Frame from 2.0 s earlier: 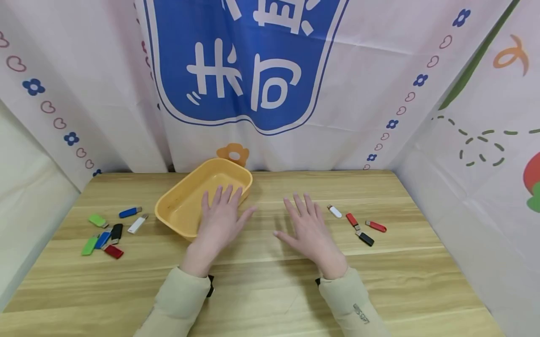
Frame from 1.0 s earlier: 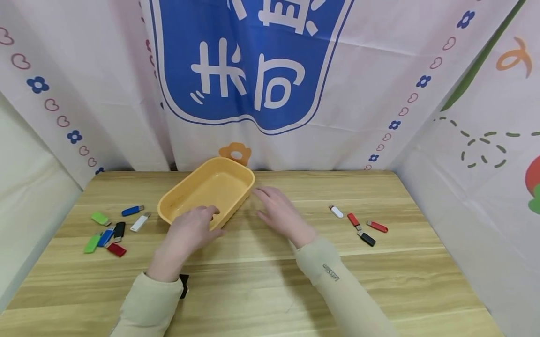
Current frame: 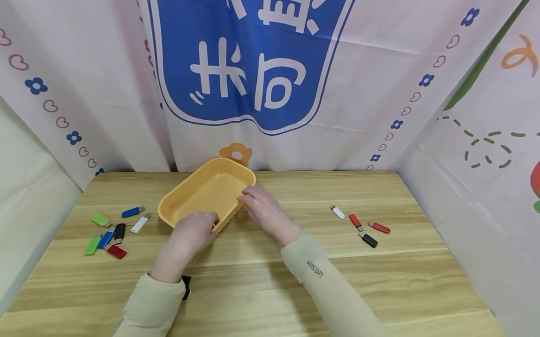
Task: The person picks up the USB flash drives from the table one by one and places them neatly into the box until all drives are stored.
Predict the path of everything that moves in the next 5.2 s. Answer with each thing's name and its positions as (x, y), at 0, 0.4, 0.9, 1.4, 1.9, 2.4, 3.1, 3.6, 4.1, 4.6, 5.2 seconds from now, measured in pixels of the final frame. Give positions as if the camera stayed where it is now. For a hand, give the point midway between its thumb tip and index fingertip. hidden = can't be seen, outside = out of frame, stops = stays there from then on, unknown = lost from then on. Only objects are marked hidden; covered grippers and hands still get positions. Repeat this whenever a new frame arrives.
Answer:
yellow plastic box: (208, 198) (215, 197) (223, 197) (233, 197) (250, 200) (257, 202) (265, 203) stops
left hand: (209, 230) (210, 231) (213, 230) (219, 228) (225, 227) (226, 224) (230, 224) (232, 224) (232, 224) (222, 208) (190, 208)
right hand: (234, 202) (239, 202) (246, 204) (255, 205) (264, 218) (269, 224) (281, 226) stops

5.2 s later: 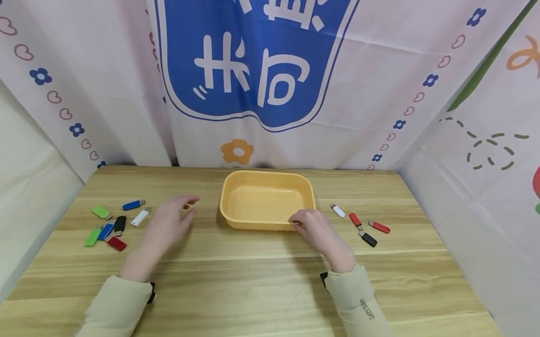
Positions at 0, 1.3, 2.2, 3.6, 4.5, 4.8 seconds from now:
white USB flash drive: (141, 216) (141, 217) (143, 216) (175, 204) (213, 197) (225, 194)
left hand: (191, 203) (135, 212) (135, 217) (167, 204) (202, 196) (214, 193)

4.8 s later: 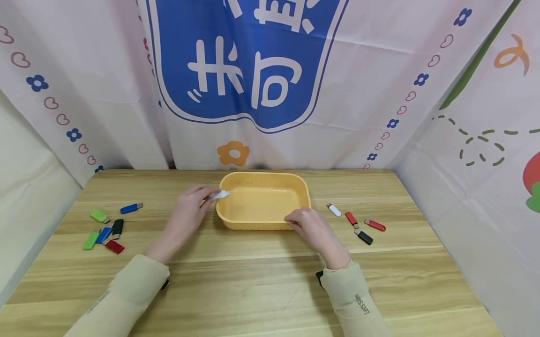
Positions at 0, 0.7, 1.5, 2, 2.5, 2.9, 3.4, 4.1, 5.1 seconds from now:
white USB flash drive: (220, 195) (231, 191) (238, 189) (241, 190) stops
left hand: (210, 195) (223, 191) (229, 189) (232, 188) (231, 190) (231, 190) (230, 188) (230, 190) (238, 185)

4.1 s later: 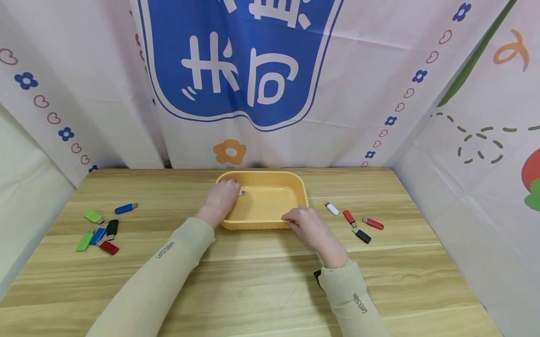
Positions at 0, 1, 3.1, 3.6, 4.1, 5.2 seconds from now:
blue USB flash drive: (126, 208) (126, 208) (126, 208) (126, 208) (126, 208) (141, 195)
left hand: (226, 189) (234, 184) (126, 195) (118, 203) (117, 207) (135, 195)

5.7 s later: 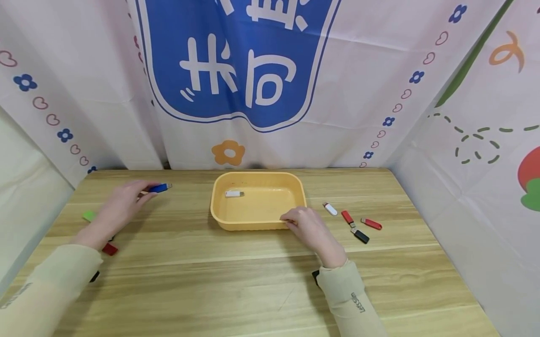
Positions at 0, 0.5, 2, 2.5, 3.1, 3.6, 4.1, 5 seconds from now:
blue USB flash drive: (159, 188) (178, 189) (226, 194) (232, 195) (233, 198) stops
left hand: (152, 189) (170, 189) (218, 195) (224, 196) (225, 200) (220, 200) stops

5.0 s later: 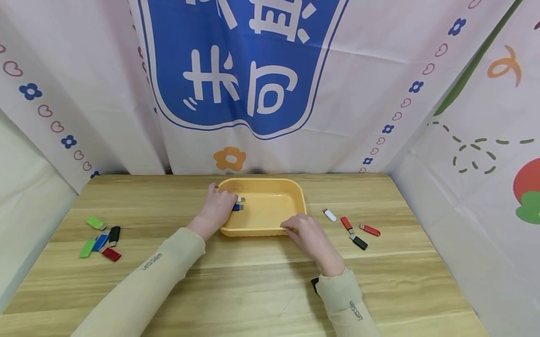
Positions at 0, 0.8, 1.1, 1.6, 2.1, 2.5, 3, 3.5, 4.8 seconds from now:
left hand: (222, 204) (226, 203) (217, 207) (179, 204) (122, 209) (100, 213) (97, 217) (99, 218) (103, 217)

